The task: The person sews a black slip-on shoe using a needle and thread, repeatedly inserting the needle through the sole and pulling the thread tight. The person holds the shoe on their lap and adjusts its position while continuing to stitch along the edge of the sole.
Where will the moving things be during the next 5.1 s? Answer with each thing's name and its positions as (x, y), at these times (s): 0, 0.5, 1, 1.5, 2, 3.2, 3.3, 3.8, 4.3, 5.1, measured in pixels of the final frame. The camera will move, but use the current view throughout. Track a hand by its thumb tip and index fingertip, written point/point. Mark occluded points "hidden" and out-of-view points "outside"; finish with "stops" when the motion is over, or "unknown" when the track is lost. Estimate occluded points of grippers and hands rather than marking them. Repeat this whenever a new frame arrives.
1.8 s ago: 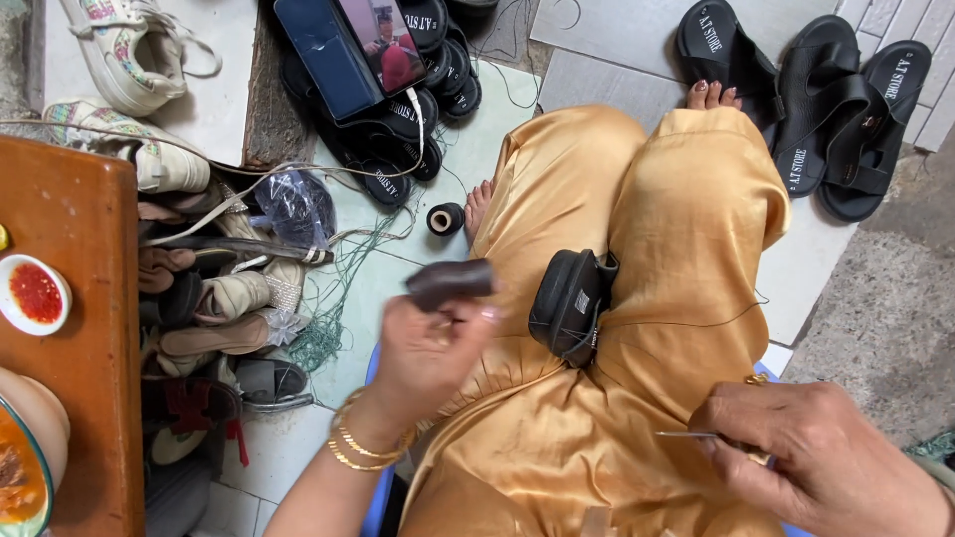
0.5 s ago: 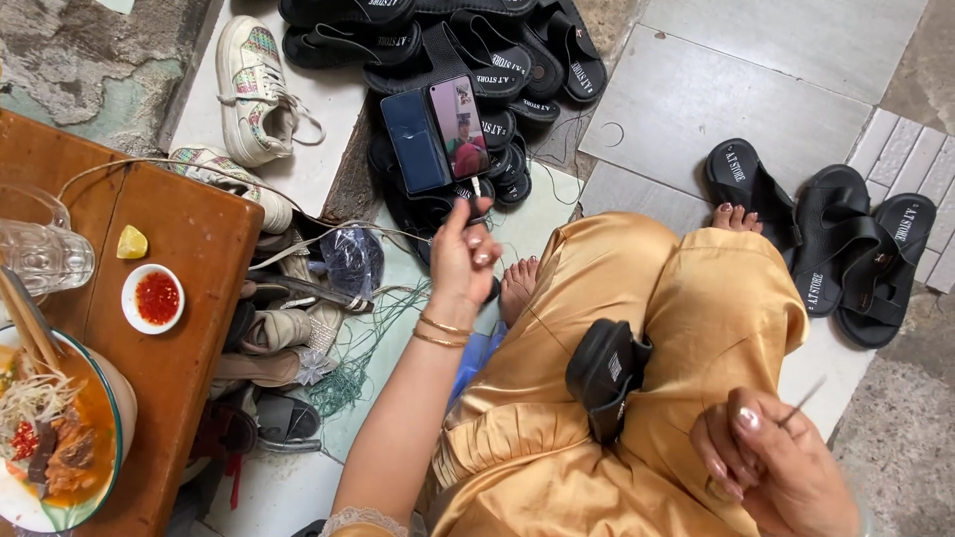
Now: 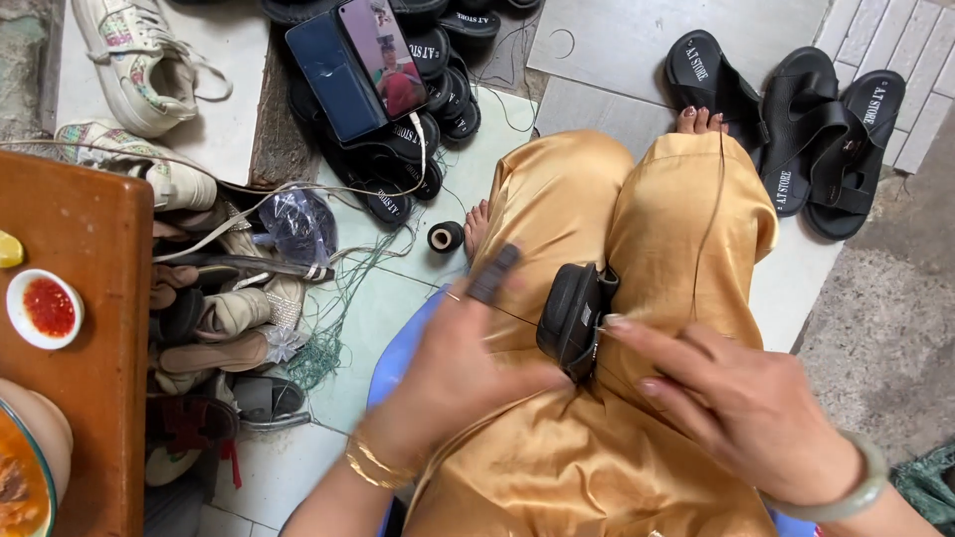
black slip-on sandal: (575, 316) (573, 312) (569, 305) (577, 315) (569, 314) (612, 268) (612, 276) (583, 291) (549, 302) (549, 302)
sewing awl needle with handle: (649, 346) (632, 358) (628, 349) (611, 348) (618, 357) (635, 422) (637, 424) (591, 416) (741, 371) (629, 369)
black sewing thread: (694, 306) (697, 293) (697, 293) (610, 312) (663, 298) (574, 385) (577, 380) (565, 355) (629, 359) (590, 323)
left hand: (555, 355)/(510, 257) (586, 358)/(553, 284) (580, 355)/(543, 306) (519, 412)/(525, 374) (544, 363)/(521, 300) (583, 323)/(582, 278) (586, 324)/(584, 280) (581, 339)/(574, 268) (469, 379)/(506, 381) (424, 108)/(450, 108)
right hand: (650, 384)/(628, 326) (629, 381)/(591, 324) (623, 377)/(585, 321) (603, 367)/(618, 343) (630, 381)/(588, 323) (592, 411)/(591, 401) (599, 411)/(593, 402) (564, 405)/(569, 341) (769, 372)/(762, 322) (603, 338)/(644, 376)

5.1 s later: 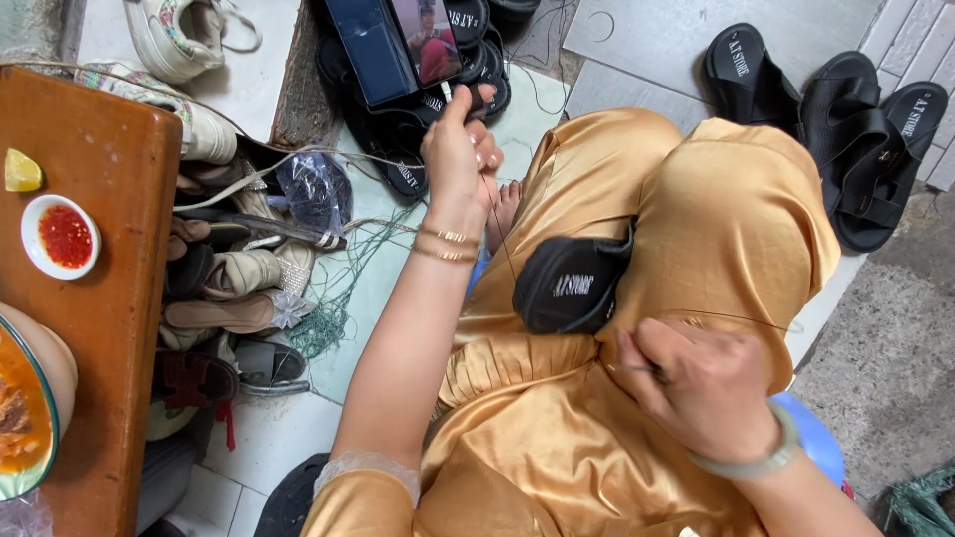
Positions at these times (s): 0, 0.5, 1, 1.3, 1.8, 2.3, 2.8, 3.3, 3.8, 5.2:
black slip-on sandal: (571, 283) (571, 283) (572, 299) (569, 298) (590, 313) (590, 313) (590, 313) (608, 309) (592, 315) (592, 307)
sewing awl needle with handle: (649, 370) (707, 391) (611, 363) (610, 362) (616, 391) (613, 382) (688, 478) (624, 399) (846, 499) (628, 387)
black sewing thread: (612, 321) (733, 329) (682, 307) (682, 307) (684, 326) (683, 323) (647, 360) (595, 385) (547, 306) (639, 384)
left hand: (460, 87)/(485, 90) (395, 175)/(383, 171) (588, 366)/(541, 266) (579, 361)/(539, 262) (555, 391)/(535, 307) (528, 391)/(535, 333) (520, 379)/(520, 363) (581, 383)/(584, 315) (501, 178)/(533, 189) (595, 368)/(557, 276)
right hand: (625, 336)/(663, 378) (686, 380)/(667, 336) (610, 377)/(580, 333) (650, 373)/(589, 325) (604, 401)/(598, 340) (615, 387)/(593, 345) (702, 485)/(714, 483) (602, 395)/(606, 390) (895, 484)/(925, 514) (639, 384)/(585, 326)

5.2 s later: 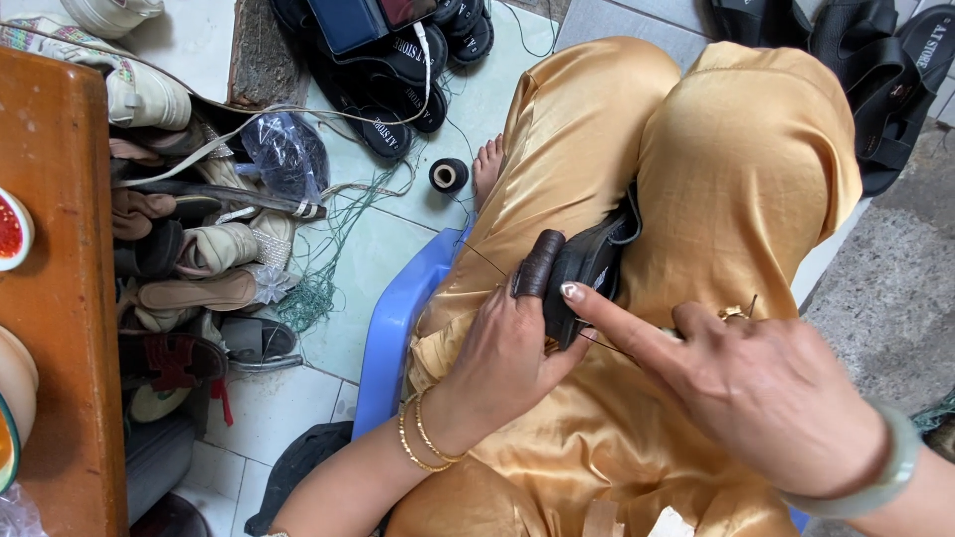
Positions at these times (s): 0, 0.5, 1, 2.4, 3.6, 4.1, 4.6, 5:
black slip-on sandal: (589, 268) (604, 269) stops
sewing awl needle with handle: (630, 355) (619, 338) (634, 344) hidden hidden (741, 442) (686, 367) (654, 353)
black sewing thread: (642, 351) (600, 354) (626, 372) (659, 365) (653, 342) (625, 362) (627, 346) (761, 330)
left hand: (594, 335)/(550, 237) (511, 449)/(543, 389) (594, 373)/(556, 282) (552, 385)/(523, 267) (526, 400)/(497, 388) (453, 76)/(488, 70) (431, 234)/(391, 198) (614, 384)/(571, 237)
right hand: (641, 350)/(582, 291) (625, 346)/(611, 303) (668, 375)/(614, 304) (871, 290)/(870, 276) outside (845, 378)/(823, 419) (697, 399)/(679, 336) (646, 373)/(602, 330)

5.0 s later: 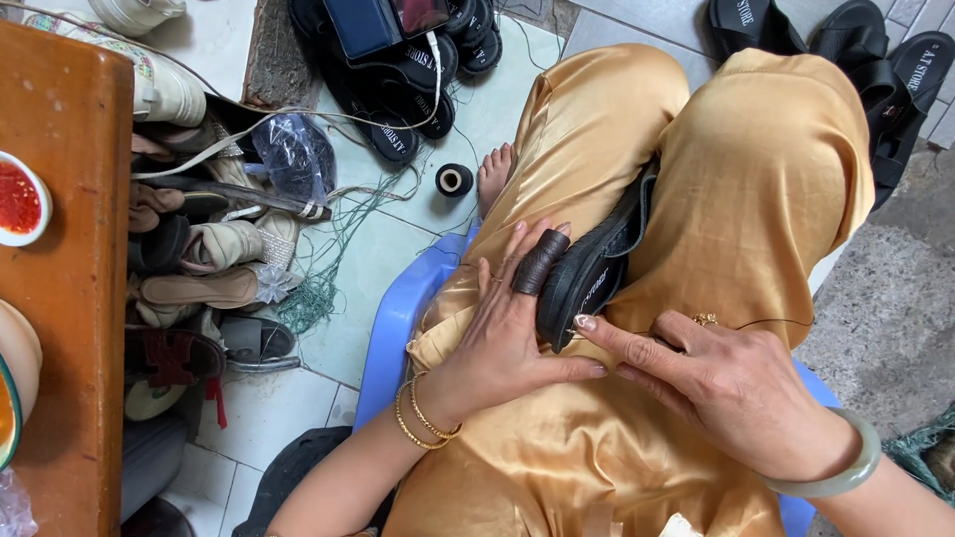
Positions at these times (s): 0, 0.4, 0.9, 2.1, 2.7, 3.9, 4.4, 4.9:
black slip-on sandal: (598, 260) (597, 251) (608, 256) (604, 254) (613, 272) stops
sewing awl needle with handle: (642, 346) (628, 343) (619, 347) (624, 346) (621, 351) (652, 386) (663, 374) (674, 363)
black sewing thread: (746, 324) (746, 324) (727, 334) (743, 348) (621, 343) (601, 368) (646, 357) (613, 343)
left hand: (603, 377)/(564, 233) (582, 340)/(555, 240) (518, 449)/(543, 378) (573, 350)/(566, 272) (544, 366)/(544, 356) (572, 388)/(523, 376) (463, 85)/(493, 87) (474, 255)/(428, 224)
right hand: (633, 367)/(592, 323) (630, 357)/(579, 300) (615, 355)/(604, 303) (643, 353)/(595, 323) (623, 360)/(597, 314) (623, 379)/(644, 391) (815, 412)/(804, 452) (671, 394)/(645, 333)

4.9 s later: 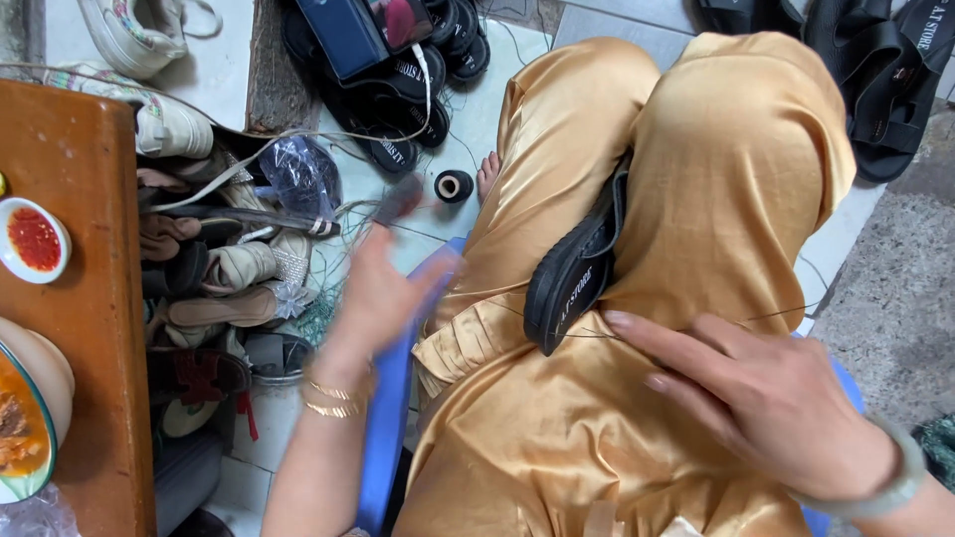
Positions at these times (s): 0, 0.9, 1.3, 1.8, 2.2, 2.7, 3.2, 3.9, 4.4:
sewing awl needle with handle: (657, 351) (590, 344) (591, 334) (651, 341) (706, 349) (748, 356) (806, 365) (639, 341) (608, 331)
black sewing thread: (597, 334) (580, 333) (677, 322) (645, 338) (617, 344) (670, 315) (652, 332) (716, 313) (716, 313)
left hand: (457, 256)/(414, 229) (585, 369)/(531, 252) (501, 365)/(511, 363) (590, 363)/(545, 270) (548, 405)/(511, 307) (553, 385)/(511, 328) (449, 96)/(475, 86) (590, 389)/(552, 237) (590, 336)/(554, 235)
right hand: (657, 382)/(625, 322) (581, 369)/(575, 323) (588, 352)/(571, 297) (801, 388)/(704, 310) (660, 361)/(677, 332) (665, 332)/(680, 329) (866, 345)/(828, 383) (651, 365)/(607, 318) (610, 359)/(593, 311)

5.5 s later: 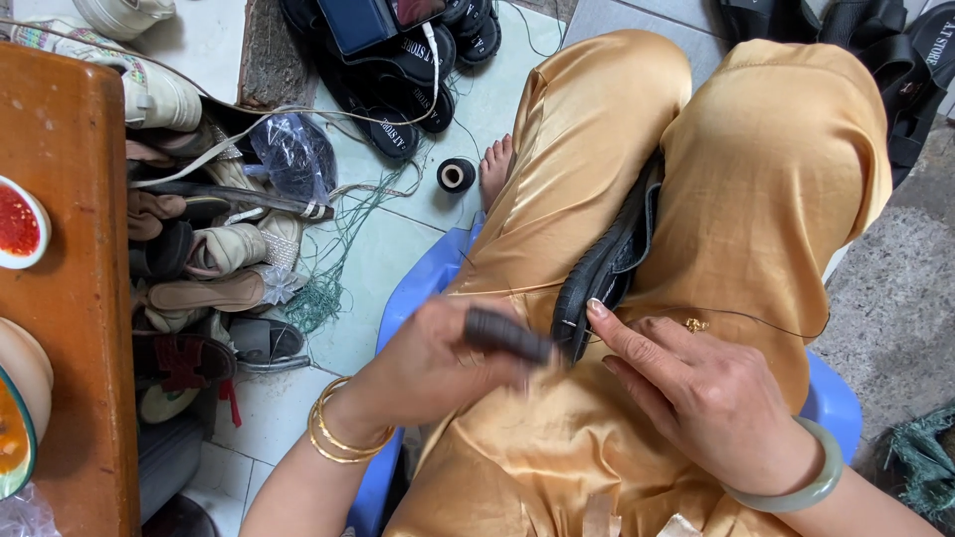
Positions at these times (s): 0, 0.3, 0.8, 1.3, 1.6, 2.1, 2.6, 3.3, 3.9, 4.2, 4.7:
black slip-on sandal: (607, 261) (607, 261) (607, 261) (668, 202) (651, 149) (651, 149) (651, 149) (651, 149) (651, 149) (651, 149) (639, 190)
sewing awl needle with handle: (619, 345) (639, 352) (631, 371) (623, 390) (665, 381) (753, 361) (937, 286) (652, 309) (678, 292) (765, 298) (643, 342)
black sewing thread: (709, 312) (707, 319) (643, 329) (579, 373) (611, 364) (613, 328) (691, 271) hidden hidden (667, 281) (822, 342)
left hand: (542, 373)/(554, 364) (562, 370)/(540, 331) (542, 393)/(517, 342) (608, 342)/(591, 277) (541, 392)/(525, 298) (481, 71)/(509, 70) (388, 105)/(435, 23) (500, 201)/(638, 113) (556, 160)/(756, 152) (554, 250)/(534, 242) (616, 378)/(564, 221)
right hand: (616, 360)/(598, 310) (641, 383)/(592, 316) (729, 387)/(748, 413) (583, 395)/(592, 392) (667, 432)/(666, 407) (741, 356)/(761, 392) (840, 210)/(861, 219) (609, 269)/(610, 256) (643, 251)/(651, 248) (744, 308)/(736, 275) (639, 370)/(600, 312)

